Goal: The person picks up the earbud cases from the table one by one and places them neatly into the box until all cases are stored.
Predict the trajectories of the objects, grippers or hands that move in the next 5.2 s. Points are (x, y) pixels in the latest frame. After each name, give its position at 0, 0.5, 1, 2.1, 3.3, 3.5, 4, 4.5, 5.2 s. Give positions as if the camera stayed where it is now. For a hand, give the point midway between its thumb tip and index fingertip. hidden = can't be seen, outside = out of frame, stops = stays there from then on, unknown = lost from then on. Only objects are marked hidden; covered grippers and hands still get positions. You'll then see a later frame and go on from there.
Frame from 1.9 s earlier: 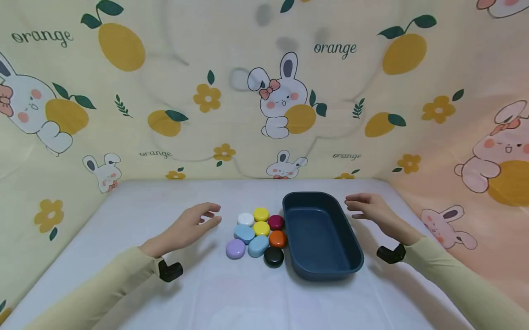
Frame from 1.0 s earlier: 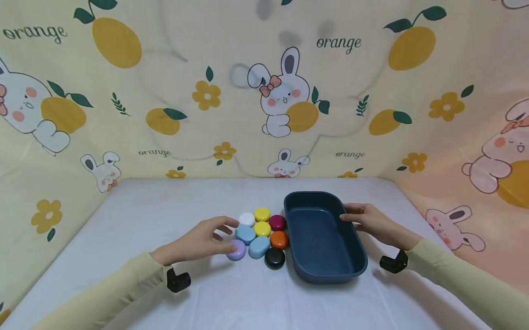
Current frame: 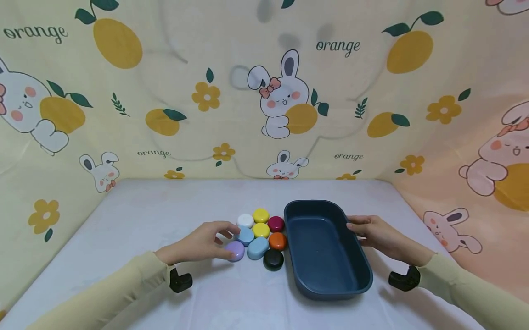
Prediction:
round purple earbud case: (235, 250) (235, 250) (234, 251) (236, 252) (295, 221) (303, 222) (297, 231) stops
left hand: (243, 244) (241, 246) (240, 249) (244, 252) (302, 221) (309, 222) (307, 212) (268, 212) (248, 222)

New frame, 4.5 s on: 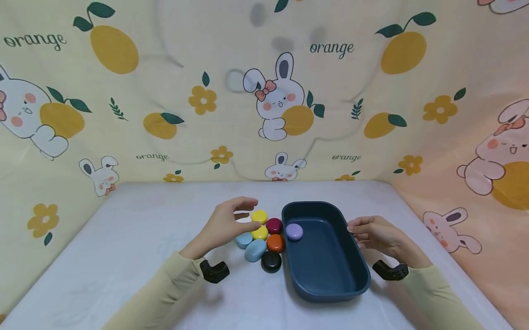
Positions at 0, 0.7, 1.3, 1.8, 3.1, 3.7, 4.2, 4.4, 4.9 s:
left hand: (265, 213) (245, 223) (244, 228) (246, 232) (250, 238) stops

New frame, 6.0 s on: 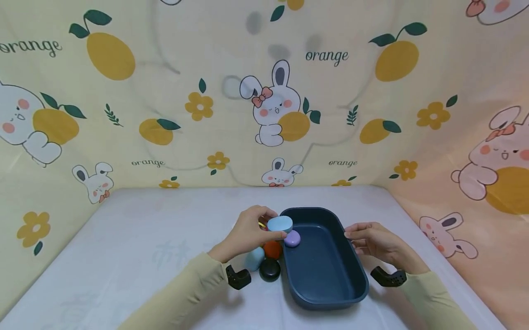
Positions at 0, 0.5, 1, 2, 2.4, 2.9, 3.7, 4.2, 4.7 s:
oval light blue earbud case: (279, 224) (305, 224) (306, 230) stops
left hand: (287, 227) (311, 226) (303, 215) (256, 247) (259, 252) (260, 252) (262, 258) stops

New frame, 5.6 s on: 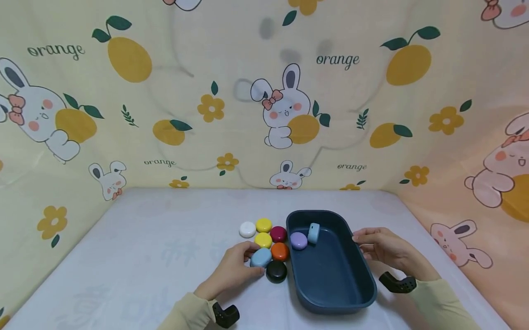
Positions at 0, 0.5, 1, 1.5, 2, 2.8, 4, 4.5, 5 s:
oval light blue earbud case: (261, 258) (261, 256) (262, 255) (259, 252) (271, 241) (290, 229) (305, 234) (335, 285) (335, 285)
left hand: (268, 259) (267, 256) (268, 254) (267, 250) (279, 239) (295, 228) (309, 233) (310, 231) (294, 228)

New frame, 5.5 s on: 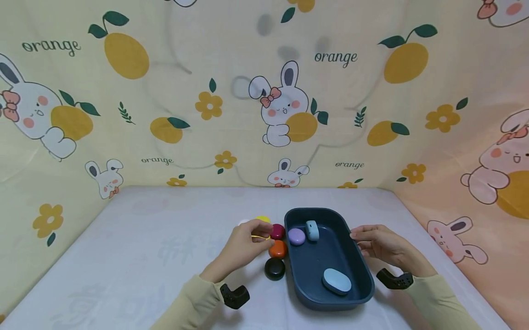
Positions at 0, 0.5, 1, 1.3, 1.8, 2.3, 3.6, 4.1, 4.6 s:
left hand: (280, 235) (274, 246) (274, 256) (276, 258) (276, 260) (279, 262) (281, 268) stops

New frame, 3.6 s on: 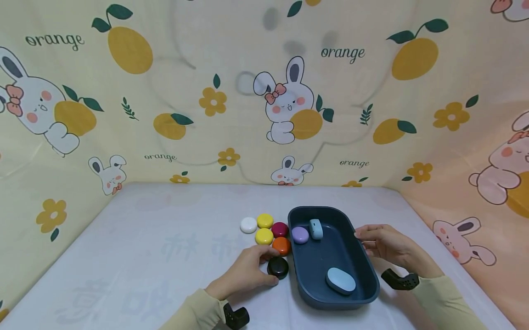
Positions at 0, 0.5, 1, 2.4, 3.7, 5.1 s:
round black earbud case: (278, 268) (278, 267) (278, 268) (278, 267) (277, 262) (303, 239)
left hand: (285, 267) (285, 267) (285, 268) (286, 266) (286, 261) (311, 238)

